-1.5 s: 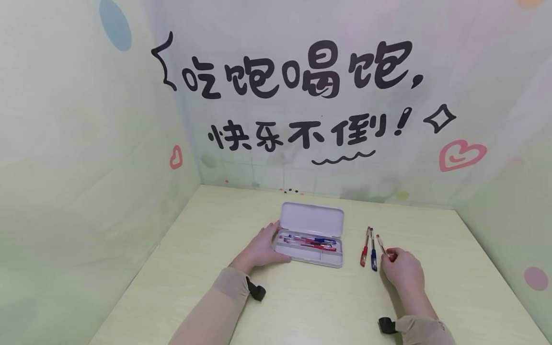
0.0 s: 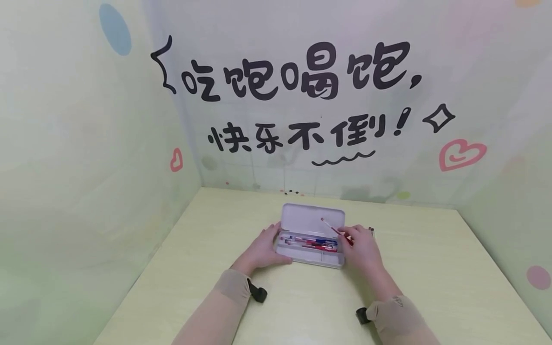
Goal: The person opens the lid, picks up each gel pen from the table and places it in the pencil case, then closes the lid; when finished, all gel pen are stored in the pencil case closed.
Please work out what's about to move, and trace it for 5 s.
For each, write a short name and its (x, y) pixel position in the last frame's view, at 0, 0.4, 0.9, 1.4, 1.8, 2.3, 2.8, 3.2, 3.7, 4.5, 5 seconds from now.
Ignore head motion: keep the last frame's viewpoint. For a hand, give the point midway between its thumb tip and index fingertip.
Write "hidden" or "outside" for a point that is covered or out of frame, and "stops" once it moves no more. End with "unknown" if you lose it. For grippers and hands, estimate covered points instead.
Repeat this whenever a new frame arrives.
red gel pen: (337, 231) (310, 234) (301, 237) (300, 239) (305, 242) stops
blue gel pen: (374, 249) (374, 249) (374, 249) (374, 249) (374, 249) (374, 249) (374, 249) (374, 249) (379, 246) (378, 244) (368, 228)
right hand: (342, 235) (315, 239) (304, 242) (304, 242) (305, 233) (336, 222) (374, 232) (381, 244) (383, 253) (386, 254) (374, 237)

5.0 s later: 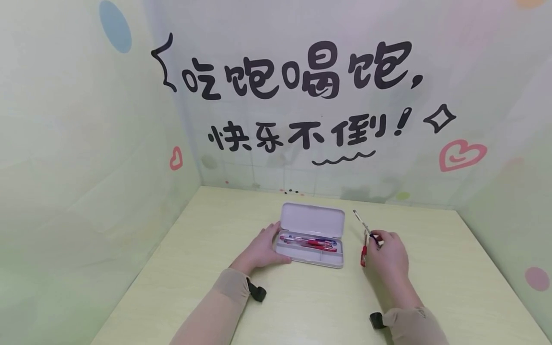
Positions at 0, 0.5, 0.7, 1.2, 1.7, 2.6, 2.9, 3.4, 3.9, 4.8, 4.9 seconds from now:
blue gel pen: (368, 228) (322, 227) (312, 229) (302, 236) (308, 237) stops
red gel pen: (364, 248) (364, 248) (364, 248) (364, 248) (364, 248) (364, 248) (364, 248) (369, 242) (367, 241) (344, 220) (335, 220)
right hand: (374, 237) (332, 233) (323, 235) (312, 239) (316, 230) (367, 233) (370, 239) (369, 248) (372, 253) (348, 229) (342, 229)

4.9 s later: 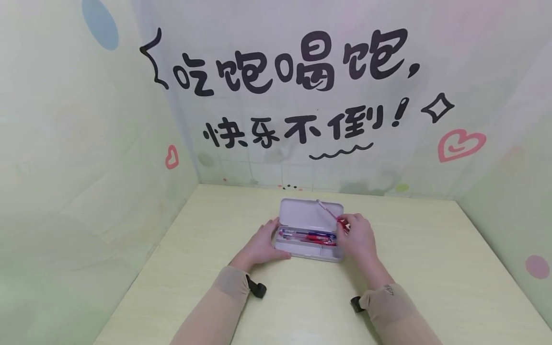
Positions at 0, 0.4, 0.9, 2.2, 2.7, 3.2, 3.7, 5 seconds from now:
red gel pen: (333, 215) (311, 225) (302, 235) (303, 249) (303, 249) (303, 249) (303, 249) hidden
right hand: (341, 223) (322, 230) (313, 237) (330, 197) (329, 201) (329, 207) (327, 229) (325, 258)

